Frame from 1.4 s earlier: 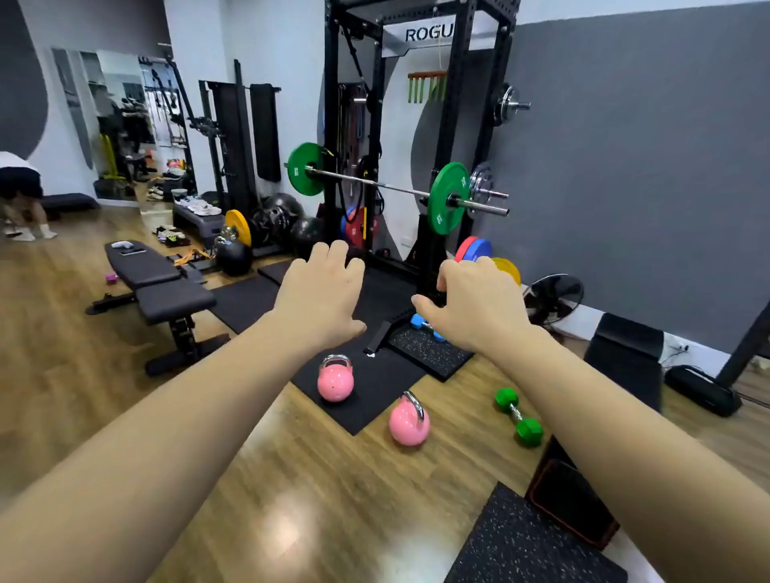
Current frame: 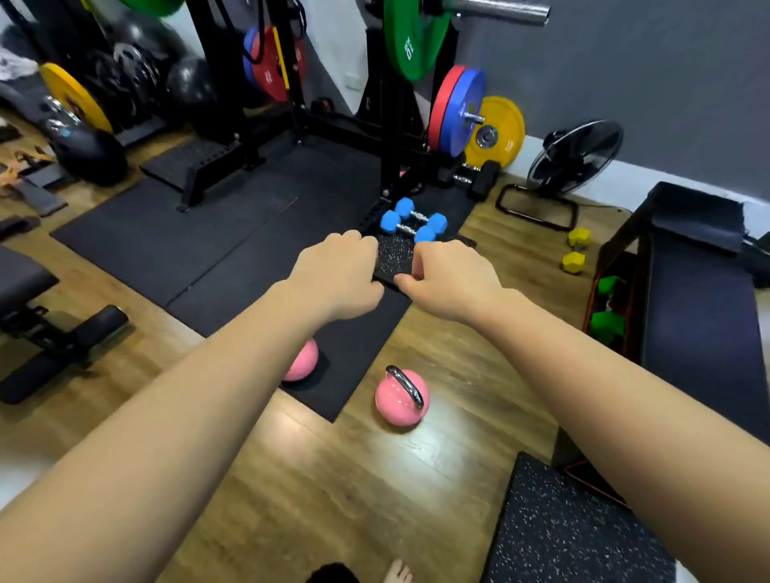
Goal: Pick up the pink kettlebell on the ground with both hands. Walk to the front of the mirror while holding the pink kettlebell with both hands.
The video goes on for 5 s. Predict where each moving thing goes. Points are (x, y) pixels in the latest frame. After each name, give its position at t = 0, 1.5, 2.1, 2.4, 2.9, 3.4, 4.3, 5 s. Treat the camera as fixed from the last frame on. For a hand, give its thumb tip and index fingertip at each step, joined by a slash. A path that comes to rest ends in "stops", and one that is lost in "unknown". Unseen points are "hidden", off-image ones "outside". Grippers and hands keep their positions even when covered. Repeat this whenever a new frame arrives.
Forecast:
pink kettlebell: (402, 397) (406, 389) (399, 403) (368, 400) (184, 505) outside hidden hidden
left hand: (375, 278)/(367, 262) (404, 386)/(404, 380) (397, 394)/(394, 393) (369, 395)/(361, 394) (141, 513)/(125, 530) outside unknown
right hand: (398, 274)/(419, 276) (405, 396)/(406, 390) (404, 394)/(404, 394) (379, 387)/(378, 386) (151, 510)/(140, 508) outside unknown

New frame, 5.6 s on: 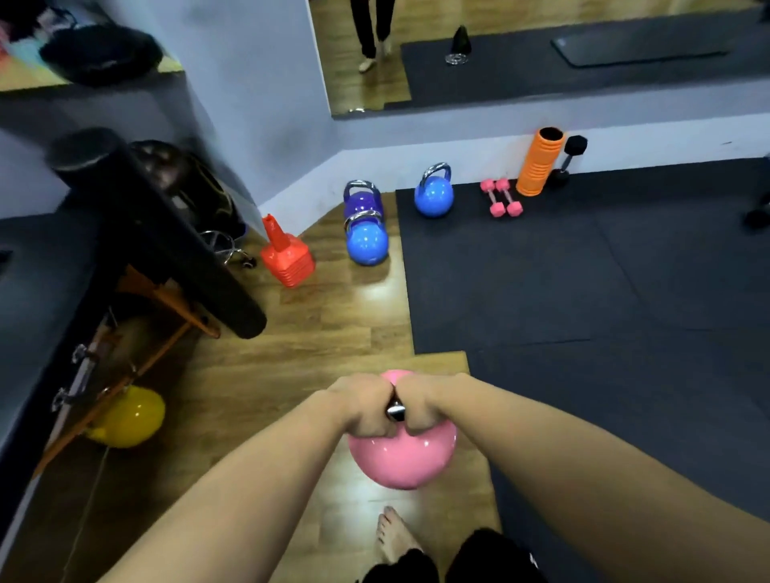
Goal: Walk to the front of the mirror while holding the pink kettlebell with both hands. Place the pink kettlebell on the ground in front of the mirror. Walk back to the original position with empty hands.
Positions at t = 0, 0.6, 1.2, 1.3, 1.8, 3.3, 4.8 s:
pink kettlebell: (403, 441) (365, 241) (364, 242) (366, 248) (368, 244) hidden hidden
left hand: (390, 428)/(384, 415) (356, 245)/(354, 243) (358, 251)/(359, 251) (359, 257)/(360, 257) (367, 243)/(369, 241) outside unknown
right hand: (408, 424)/(401, 413) (371, 241)/(368, 243) (367, 249)/(366, 252) (369, 255)/(368, 257) (376, 241)/(374, 235) outside unknown

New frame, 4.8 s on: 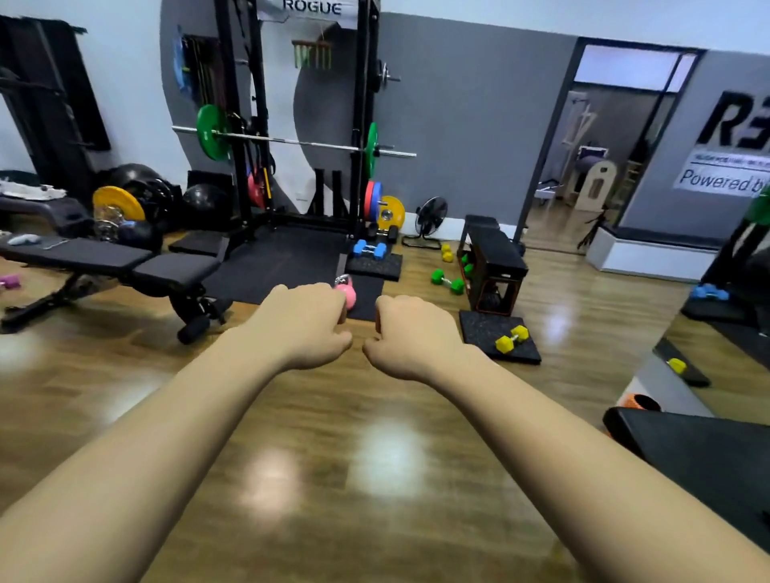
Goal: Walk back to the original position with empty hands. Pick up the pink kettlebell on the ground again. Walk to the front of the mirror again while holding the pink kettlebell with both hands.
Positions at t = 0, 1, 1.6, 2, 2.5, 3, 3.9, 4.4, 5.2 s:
pink kettlebell: (345, 293) (345, 293) (345, 293) (345, 293) (345, 293) (342, 292) (332, 246) (303, 236) (307, 308)
left hand: (350, 330)/(342, 319) (352, 189)/(348, 186) (360, 183)/(359, 181) (345, 197)/(344, 195) (339, 241)/(336, 241) (345, 281)/(343, 283) (328, 233)/(327, 234) (300, 219)/(298, 219) (306, 283)/(308, 284)
right hand: (368, 339)/(381, 319) (353, 190)/(359, 185) (362, 183)/(365, 179) (348, 196)/(348, 194) (340, 237)/(338, 235) (347, 278)/(345, 278) (330, 228)/(330, 225) (299, 214)/(298, 213) (295, 278)/(293, 281)

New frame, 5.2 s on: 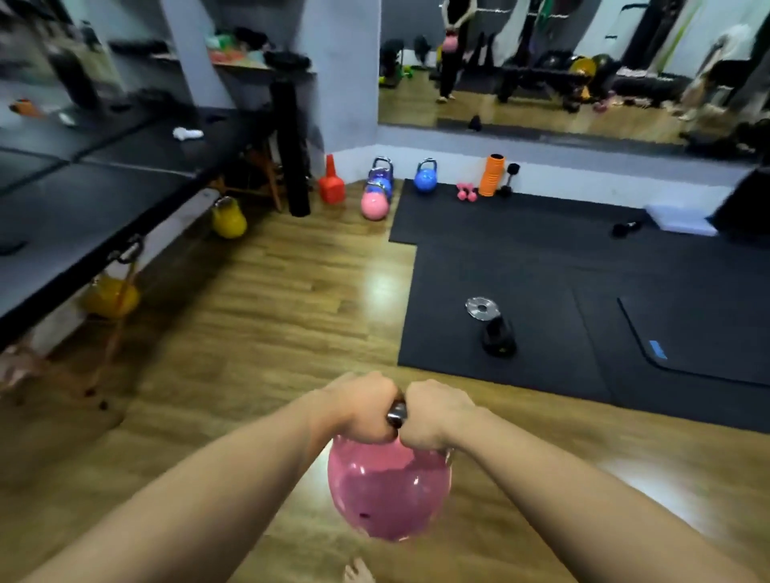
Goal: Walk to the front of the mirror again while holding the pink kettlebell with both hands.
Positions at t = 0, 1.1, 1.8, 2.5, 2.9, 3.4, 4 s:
pink kettlebell: (390, 478) (372, 198) (389, 152) (411, 133) (421, 134) (424, 161) (424, 190)
left hand: (390, 427)/(385, 421) (370, 162)/(366, 159) (389, 125)/(386, 121) (412, 112)/(411, 108) (422, 116)/(422, 113) (425, 145)/(425, 144) (424, 177)/(424, 177)
right hand: (418, 430)/(420, 427) (378, 163)/(378, 164) (394, 126)/(394, 126) (417, 113)/(417, 109) (427, 117)/(427, 113) (430, 145)/(430, 143) (429, 177)/(429, 175)

